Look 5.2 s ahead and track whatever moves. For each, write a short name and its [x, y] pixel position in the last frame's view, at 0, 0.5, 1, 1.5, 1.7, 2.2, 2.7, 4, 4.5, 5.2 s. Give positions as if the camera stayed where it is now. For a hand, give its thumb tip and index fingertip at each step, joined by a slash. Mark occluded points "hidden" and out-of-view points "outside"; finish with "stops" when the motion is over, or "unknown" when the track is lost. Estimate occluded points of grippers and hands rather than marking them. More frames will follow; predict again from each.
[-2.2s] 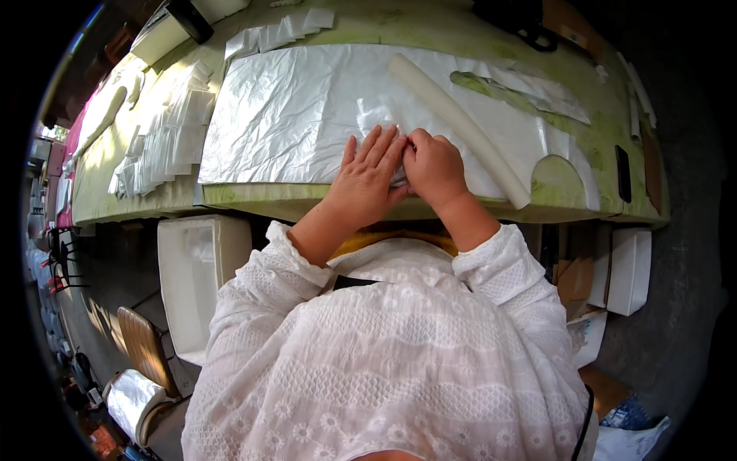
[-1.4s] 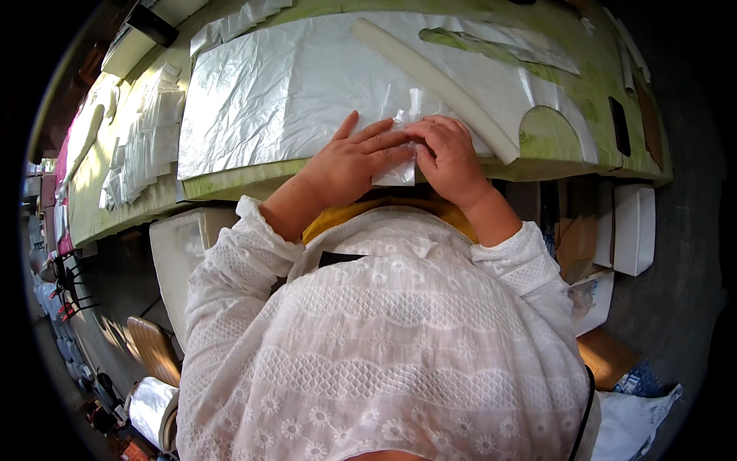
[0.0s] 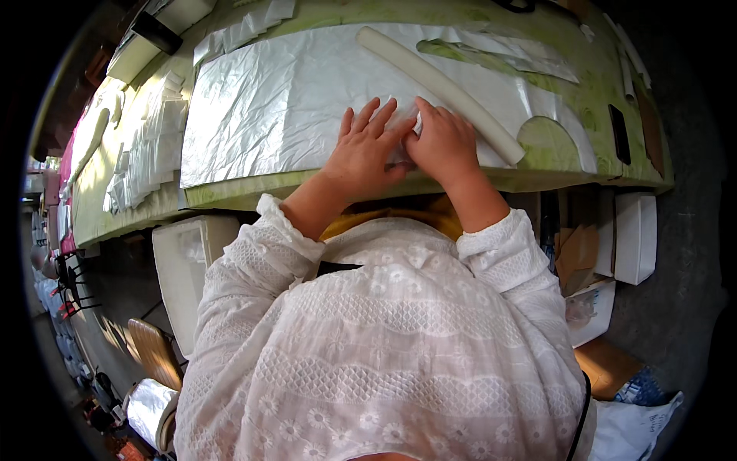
white rolling tube: [447, 90] [447, 90] [447, 90] [447, 90] [447, 90] [445, 102] [413, 118] [413, 118] [413, 118] [373, 113]
thin white plastic sheet: [405, 133] [384, 203] [352, 185] [180, 116] [180, 115] hidden hidden hidden hidden hidden
thin white plastic sheet: [351, 86] [351, 86] [351, 86] [351, 86] [351, 86] [351, 86] [351, 86] [372, 93] [353, 92] [344, 96]
left hand: [399, 157]/[410, 116] [372, 181]/[383, 179] [335, 184]/[337, 179] [171, 112]/[175, 101] [175, 112]/[177, 104] [189, 111]/[189, 100] [439, 121]/[456, 102] [317, 47]/[313, 47] [372, 119]/[376, 90] [392, 110]/[391, 101]
right hand: [414, 132]/[419, 104] [388, 182]/[384, 164] [387, 172]/[389, 164] [382, 186]/[382, 179] [400, 185]/[400, 177] [456, 172]/[470, 136] [459, 170]/[478, 144] [459, 132]/[473, 103] [446, 148]/[449, 132] [407, 126]/[405, 108]

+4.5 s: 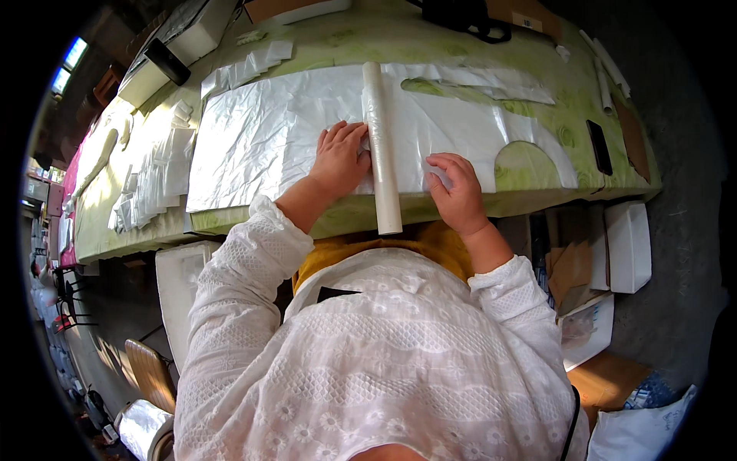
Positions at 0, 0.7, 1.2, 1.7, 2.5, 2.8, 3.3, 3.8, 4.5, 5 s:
white rolling tube: [381, 146] [363, 147] [341, 148] [336, 151] [234, 155] [219, 164] [263, 154] [352, 158] [431, 216] [407, 141]
thin white plastic sheet: [346, 129] [346, 134] [332, 138] [319, 134] [235, 148] [222, 150] [264, 132] [348, 128] [344, 109] [344, 181]
left hand: [363, 153]/[366, 127] [380, 144]/[379, 136] [352, 168]/[355, 144] [380, 160]/[387, 143] [236, 163]/[231, 125] [249, 150]/[216, 130] [263, 130]/[253, 117] [357, 134]/[327, 105] [325, 81]/[322, 74] [358, 139]/[359, 135]
right hand: [430, 176]/[431, 161] [393, 158]/[391, 142] [375, 101]/[392, 81] [324, 191]/[318, 176] [376, 227]/[369, 222] [378, 227]/[371, 223] [366, 228]/[359, 201] [353, 221]/[377, 178] [474, 294]/[460, 262] [452, 188]/[456, 155]

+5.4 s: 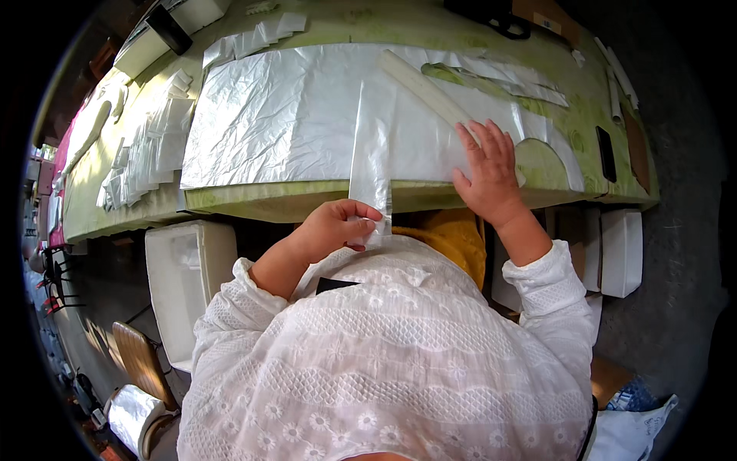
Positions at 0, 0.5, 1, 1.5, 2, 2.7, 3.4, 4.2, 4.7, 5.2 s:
white rolling tube: [456, 115] [456, 115] [456, 115] [456, 115] [456, 115] [456, 115] [456, 115] [456, 115] [456, 115] [444, 129]
thin white plastic sheet: [372, 167] [381, 171] [379, 131] [376, 134] [385, 173] [388, 147] [386, 154] [256, 134] [183, 112] hidden
left hand: [372, 226]/[378, 221] [351, 199]/[371, 152] [367, 157]/[357, 160] [393, 176]/[382, 125] [359, 195]/[383, 162] [370, 153]/[361, 140] [375, 218]/[369, 201] [241, 143]/[245, 126] [181, 113]/[184, 102] [310, 118]/[314, 96]
right hand: [461, 169]/[459, 127] [396, 187]/[383, 175] [389, 135]/[398, 149] [386, 147]/[394, 153] [417, 193]/[412, 177] [402, 160]/[408, 161] [401, 167]/[399, 137] [388, 182]/[388, 173] [408, 190]/[407, 183] [456, 197]/[473, 162]

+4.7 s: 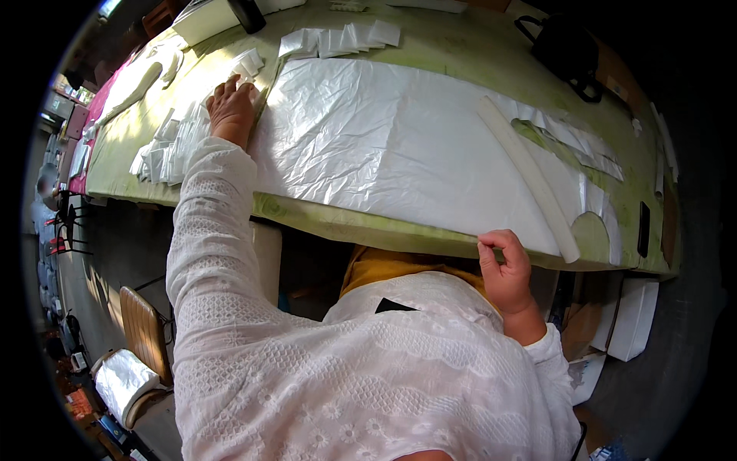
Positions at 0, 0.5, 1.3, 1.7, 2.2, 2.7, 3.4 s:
white rolling tube: [533, 175] [520, 188] [502, 194] [502, 194] [502, 194] [502, 194] [482, 186]
thin white plastic sheet: [432, 144] [432, 144] [432, 144] [437, 148] [453, 146] [432, 138] [432, 137]
left hand: [245, 97]/[249, 85] [396, 145]/[405, 124] [537, 219]/[531, 211] [540, 222]/[535, 212] [553, 207]/[542, 200] [443, 116]/[429, 103] [453, 183]/[463, 150]
right hand: [482, 245]/[483, 239] [516, 255]/[538, 225] [519, 272]/[520, 261] [521, 273]/[522, 264] [556, 206]/[568, 188] [534, 201]/[539, 189] [463, 249]/[467, 231]

